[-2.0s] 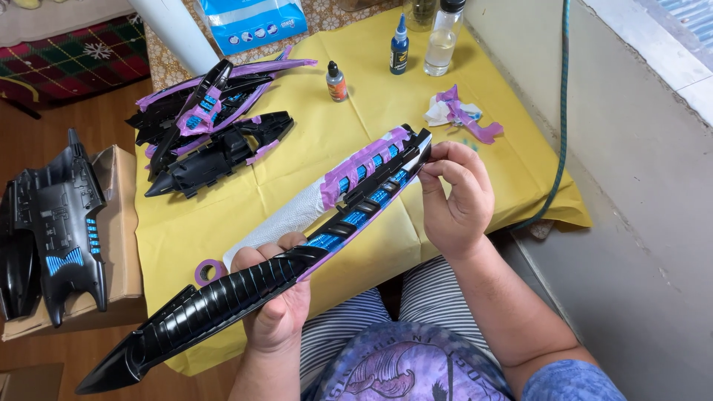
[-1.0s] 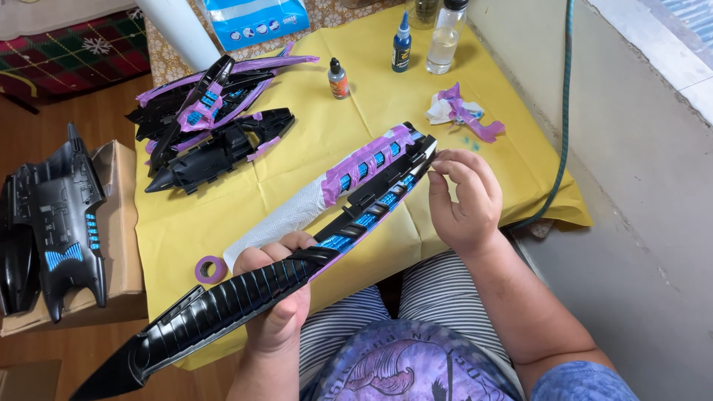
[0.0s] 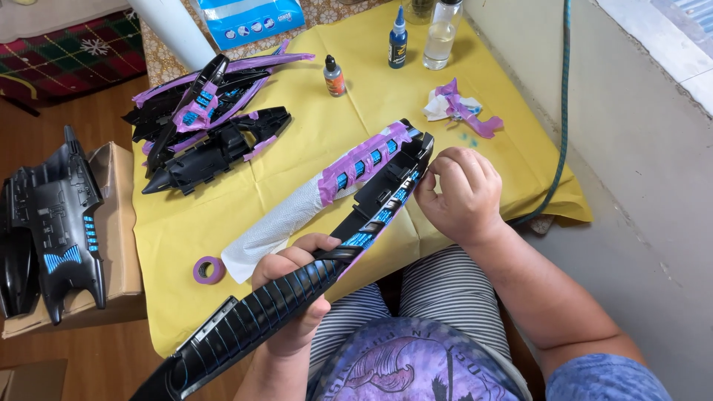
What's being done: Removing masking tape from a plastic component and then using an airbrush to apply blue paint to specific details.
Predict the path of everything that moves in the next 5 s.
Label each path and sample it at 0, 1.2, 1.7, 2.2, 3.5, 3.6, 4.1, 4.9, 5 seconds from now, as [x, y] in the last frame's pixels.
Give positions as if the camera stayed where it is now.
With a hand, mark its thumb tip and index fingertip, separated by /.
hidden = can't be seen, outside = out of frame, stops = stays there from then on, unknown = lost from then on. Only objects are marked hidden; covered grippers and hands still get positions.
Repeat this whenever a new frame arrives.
long black plastic part with blue details: [309, 278] [290, 226] [280, 217] [278, 208] [260, 277] [257, 275] [217, 272] outside outside
strip of purple masking tape: [359, 256] [355, 204] [352, 202] [291, 370] [472, 107] [477, 94] [465, 111] hidden hidden
crumpled wad of purple tape and tissue: [459, 107] [459, 107] [459, 107] [459, 107] [456, 103] [467, 87] [455, 109] [453, 95] [453, 95]
left hand: [321, 307]/[303, 281] [278, 250]/[283, 207] [277, 237]/[273, 199] [270, 228]/[266, 200] [277, 304]/[243, 293] [277, 301]/[242, 292] [232, 286]/[224, 268] outside outside
right hand: [442, 169]/[438, 174] [426, 173]/[427, 183] [356, 280]/[356, 282] outside [476, 89]/[475, 78] [494, 86]/[482, 78] [476, 90]/[468, 85] [450, 104]/[453, 87] unknown

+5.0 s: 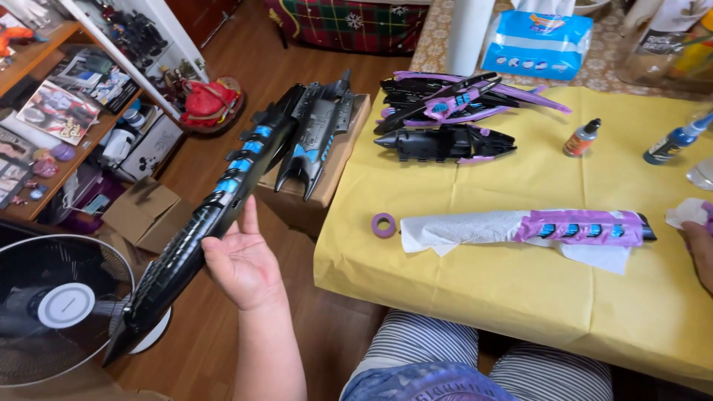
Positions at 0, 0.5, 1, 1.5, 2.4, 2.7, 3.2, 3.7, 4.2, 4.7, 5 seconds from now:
long black plastic part with blue details: [209, 217] [176, 237] [197, 226] [242, 211] [348, 172] [360, 177] [372, 184] [377, 187] [380, 189] [386, 213] [386, 216]
crumpled wad of purple tape and tissue: [699, 218] [699, 219] [699, 220] [692, 216] [697, 206] [701, 207] [703, 202] [704, 201] [709, 208] outside outside
left hand: [207, 236]/[201, 210] [192, 240]/[152, 237] [215, 234]/[176, 226] [258, 226]/[233, 216] [317, 182]/[334, 156] [333, 186]/[349, 164] [347, 191]/[372, 168] [354, 194]/[378, 172] [360, 197]/[383, 175] [382, 227]/[380, 212] [384, 233]/[382, 217]

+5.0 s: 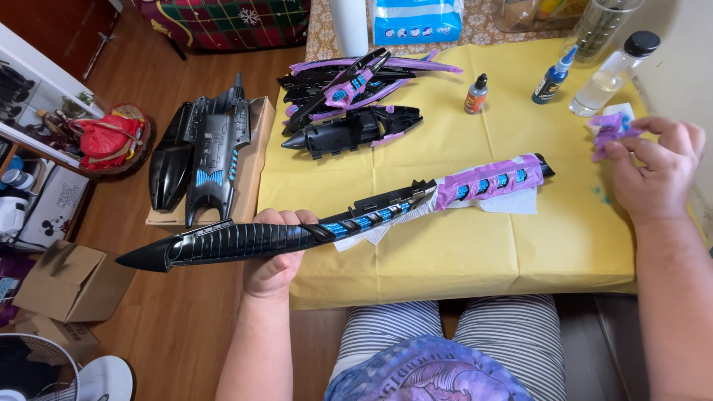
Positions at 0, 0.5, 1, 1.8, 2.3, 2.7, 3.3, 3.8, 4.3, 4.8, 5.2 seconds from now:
long black plastic part with blue details: [287, 238] [292, 235] [302, 232] [278, 228] [287, 216] [341, 225] [422, 225] [495, 235] [515, 254] [454, 262] [348, 227]
crumpled wad of purple tape and tissue: [612, 131] [612, 131] [608, 145] [609, 147] [620, 150] stops
left hand: [288, 258]/[284, 240] [287, 255]/[284, 238] [285, 253]/[285, 237] [260, 248]/[268, 229] [261, 237]/[274, 205] [303, 241]/[315, 216] [309, 202]/[317, 193] [369, 216]/[372, 208] [397, 293]/[402, 256] [416, 340]/[452, 323] [325, 309]/[373, 259]
right hand: [609, 139]/[614, 143] [590, 157]/[608, 133] [611, 152]/[614, 142] [635, 132]/[656, 112] [602, 142]/[599, 137] [462, 233]/[476, 189] [539, 246]/[563, 220] [677, 242]/[673, 205] [676, 165]/[655, 178] [447, 89]/[442, 109] [446, 92]/[432, 104]

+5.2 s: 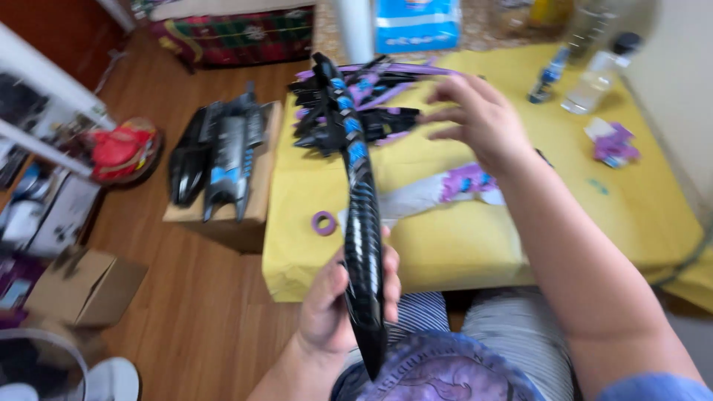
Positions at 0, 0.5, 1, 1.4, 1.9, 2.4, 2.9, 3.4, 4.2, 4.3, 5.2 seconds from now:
long black plastic part with blue details: [362, 200] [182, 176] [174, 159] [209, 147] [192, 148] [321, 153] [367, 173] [370, 162] [448, 257] [453, 260] [422, 13]
left hand: [343, 271]/[384, 232] [183, 224]/[211, 200] [163, 222]/[193, 206] [193, 208]/[222, 193] [217, 213]/[203, 172] [287, 210]/[294, 164] [320, 190]/[342, 169] [312, 191]/[332, 168] [381, 299]/[424, 286] [399, 306]/[408, 271] [403, 45]/[399, 9]
right hand: [448, 81]/[435, 94] [500, 216]/[492, 218] [507, 216]/[499, 215] [508, 217]/[500, 216] [508, 218]/[501, 214] [503, 218]/[497, 212] [503, 216]/[495, 211] [508, 219]/[501, 215] [481, 233]/[445, 198] [496, 229]/[465, 196] [579, 220]/[593, 201]

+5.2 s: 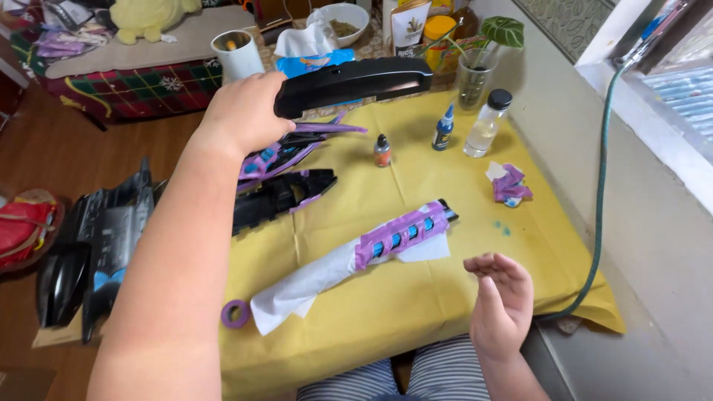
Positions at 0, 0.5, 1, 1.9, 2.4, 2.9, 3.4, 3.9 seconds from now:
long black plastic part with blue details: [306, 91] [357, 88] [359, 95] [362, 99] stops
airbrush with blue paint cup and hose: [652, 31] [652, 31] [652, 31] [652, 31] [652, 31] [652, 31] [656, 29] outside
left hand: [291, 125]/[281, 91] [342, 111]/[341, 78] [345, 116]/[345, 85] [345, 119]/[338, 95] [385, 174]/[381, 147] [364, 303]/[355, 282] [327, 314]/[322, 300] [326, 314]/[318, 298]
right hand: [487, 280]/[496, 260] [487, 280]/[495, 262] [483, 284]/[488, 268] [485, 277]/[485, 264] [484, 271]/[484, 260] [686, 59]/[700, 46] [654, 34]/[655, 38] outside

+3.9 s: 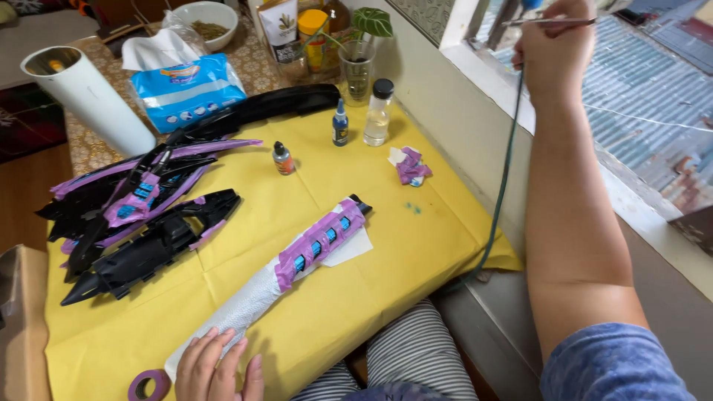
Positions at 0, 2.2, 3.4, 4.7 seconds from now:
airbrush with blue paint cup and hose: [546, 21] [599, 73] hidden [389, 239]
right hand: [533, 28]/[549, 15] [590, 85]/[589, 76] unknown

